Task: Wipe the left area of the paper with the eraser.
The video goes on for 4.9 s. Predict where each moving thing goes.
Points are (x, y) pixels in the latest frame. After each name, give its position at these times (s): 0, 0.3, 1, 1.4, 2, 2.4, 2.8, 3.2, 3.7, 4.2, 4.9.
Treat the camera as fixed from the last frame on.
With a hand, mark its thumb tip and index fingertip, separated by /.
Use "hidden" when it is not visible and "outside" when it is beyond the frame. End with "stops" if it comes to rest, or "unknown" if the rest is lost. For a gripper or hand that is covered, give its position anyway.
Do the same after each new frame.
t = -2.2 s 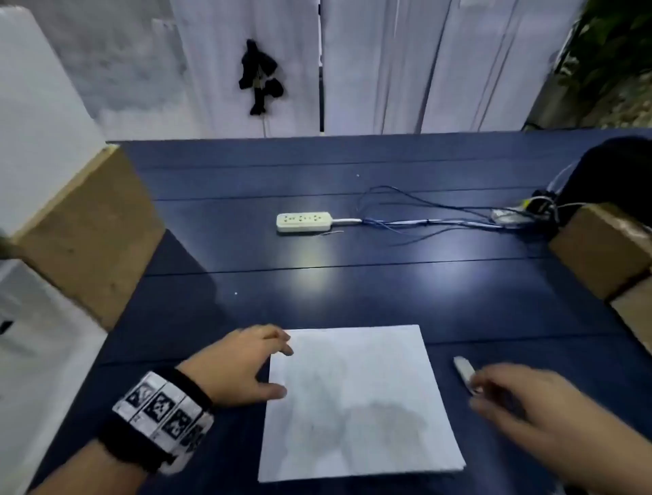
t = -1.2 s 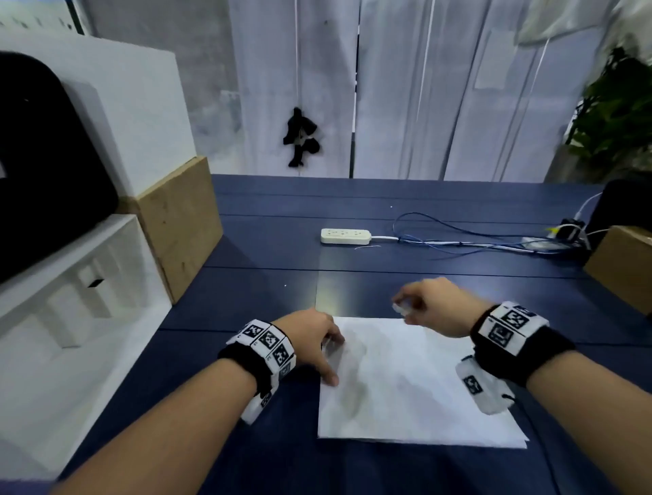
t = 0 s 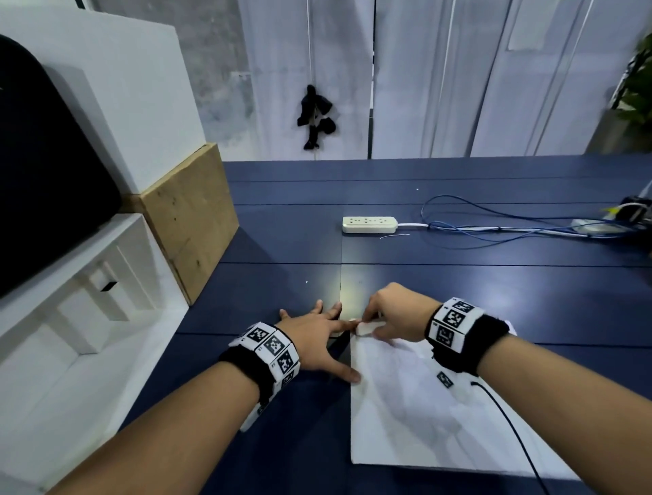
small white eraser: (369, 328) (368, 350) (372, 358) (375, 351) (375, 324) (375, 324) (377, 330) (374, 326) (380, 329) (387, 364) (381, 328)
right hand: (375, 331)/(364, 323) (379, 352)/(365, 344) (385, 363)/(368, 356) (387, 357)/(375, 351) (381, 331)/(372, 323) (386, 333)/(377, 326) (385, 335)/(372, 328) (384, 332)/(373, 326) (385, 335)/(378, 330) (392, 370)/(382, 362) (387, 332)/(379, 327)

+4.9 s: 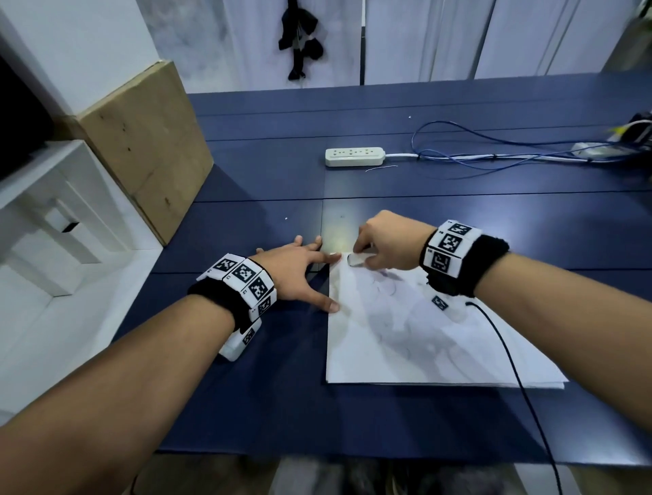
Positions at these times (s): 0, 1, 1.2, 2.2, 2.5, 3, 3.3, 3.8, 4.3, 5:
small white eraser: (360, 259) (369, 301) (362, 255) (366, 252) (366, 271) (367, 257) (368, 290) (366, 257) (369, 255) (367, 293)
right hand: (366, 263)/(359, 260) (374, 308)/(366, 305) (366, 261)/(361, 258) (371, 257)/(365, 253) (368, 282)/(365, 278) (367, 262)/(366, 260) (376, 292)/(364, 290) (370, 263)/(365, 262) (377, 256)/(370, 257) (372, 298)/(362, 293)

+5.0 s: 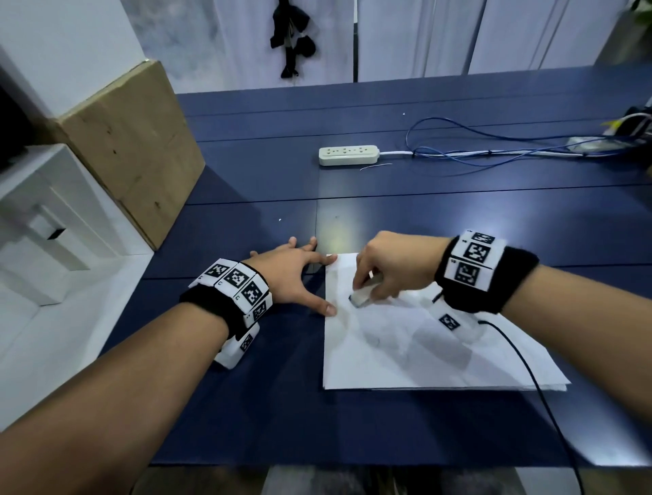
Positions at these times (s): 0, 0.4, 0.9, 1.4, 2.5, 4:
small white eraser: (363, 295) (371, 301) (367, 281) (369, 250) (377, 300) (370, 277)
right hand: (369, 300)/(358, 295) (377, 306)/(367, 302) (375, 283)/(368, 280) (373, 257)/(367, 252) (387, 299)/(374, 299) (376, 281)/(368, 278)

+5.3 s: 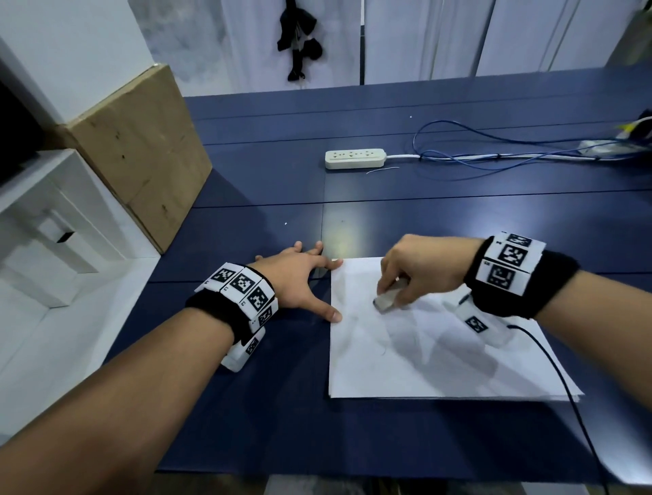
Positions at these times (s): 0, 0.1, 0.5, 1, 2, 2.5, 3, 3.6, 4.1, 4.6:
small white eraser: (387, 298) (382, 259) (381, 274) (384, 256) (384, 261) (389, 287) (393, 302) (386, 255) (385, 258) (391, 297)
left hand: (340, 321)/(339, 262) (341, 320)/(339, 261) (341, 320)/(340, 262) (341, 321)/(340, 262) (341, 321)/(340, 261) (341, 320)/(339, 260) (341, 321)/(339, 261) (341, 321)/(340, 260) (341, 322)/(340, 262) (359, 306)/(357, 257)
right hand: (394, 305)/(381, 299) (386, 270)/(381, 266) (389, 282)/(377, 277) (385, 265)/(385, 263) (389, 268)/(380, 264) (389, 293)/(384, 288) (399, 312)/(385, 307) (390, 264)/(384, 260) (392, 265)/(387, 263) (398, 304)/(379, 298)

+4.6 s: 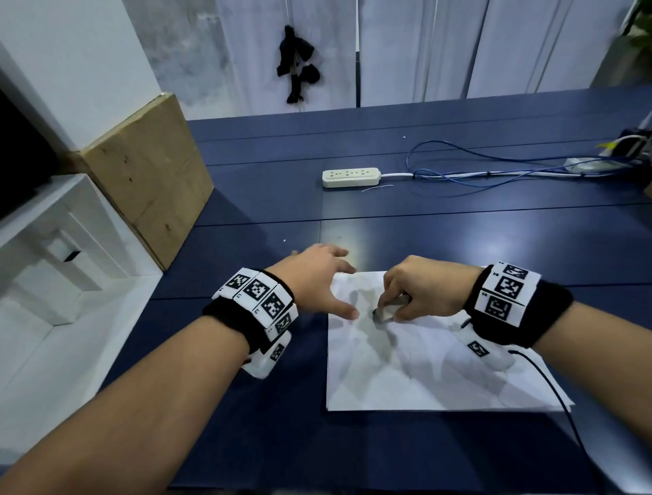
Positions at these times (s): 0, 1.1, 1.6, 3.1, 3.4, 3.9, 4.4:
small white eraser: (386, 311) (393, 316) (387, 294) (395, 292) (395, 270) (395, 279) (397, 300)
left hand: (355, 320)/(353, 273) (352, 330)/(345, 288) stops
right hand: (393, 317)/(375, 312) (401, 321)/(385, 315) (393, 299)/(387, 294) (397, 299)/(393, 293) (391, 279)/(397, 274) (400, 285)/(393, 281) (405, 308)/(395, 302)

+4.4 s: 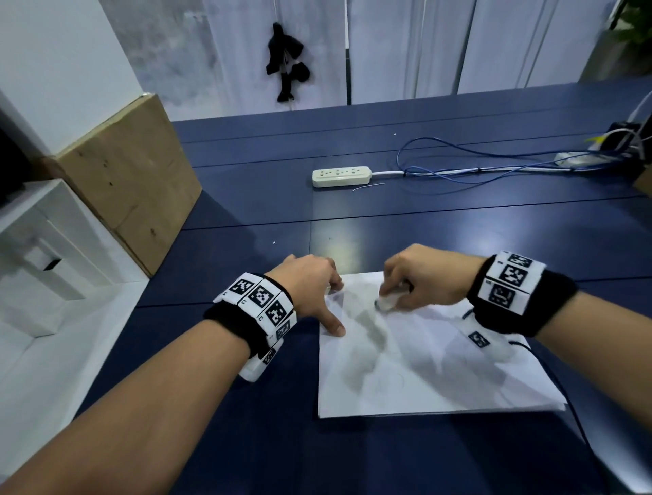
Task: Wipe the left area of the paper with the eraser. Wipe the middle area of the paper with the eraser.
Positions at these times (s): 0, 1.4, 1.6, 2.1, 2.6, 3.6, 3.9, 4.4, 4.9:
small white eraser: (388, 301) (391, 290) (394, 291) (399, 303) (390, 276) (394, 299) (395, 276) (402, 308) (371, 330)
left hand: (344, 334)/(337, 291) (346, 333)/(338, 290) (346, 333)/(338, 290) (346, 334)/(338, 290) (346, 333)/(336, 292) (343, 333)/(332, 292) (344, 333)/(336, 290) (342, 345)/(331, 294) (325, 400)/(325, 315)
right hand: (396, 309)/(386, 303) (390, 296)/(395, 293) (394, 297)/(395, 294) (395, 308)/(402, 307) (384, 284)/(392, 282) (399, 305)/(392, 302) (396, 283)/(402, 283) (395, 313)/(409, 314) (379, 339)/(364, 329)

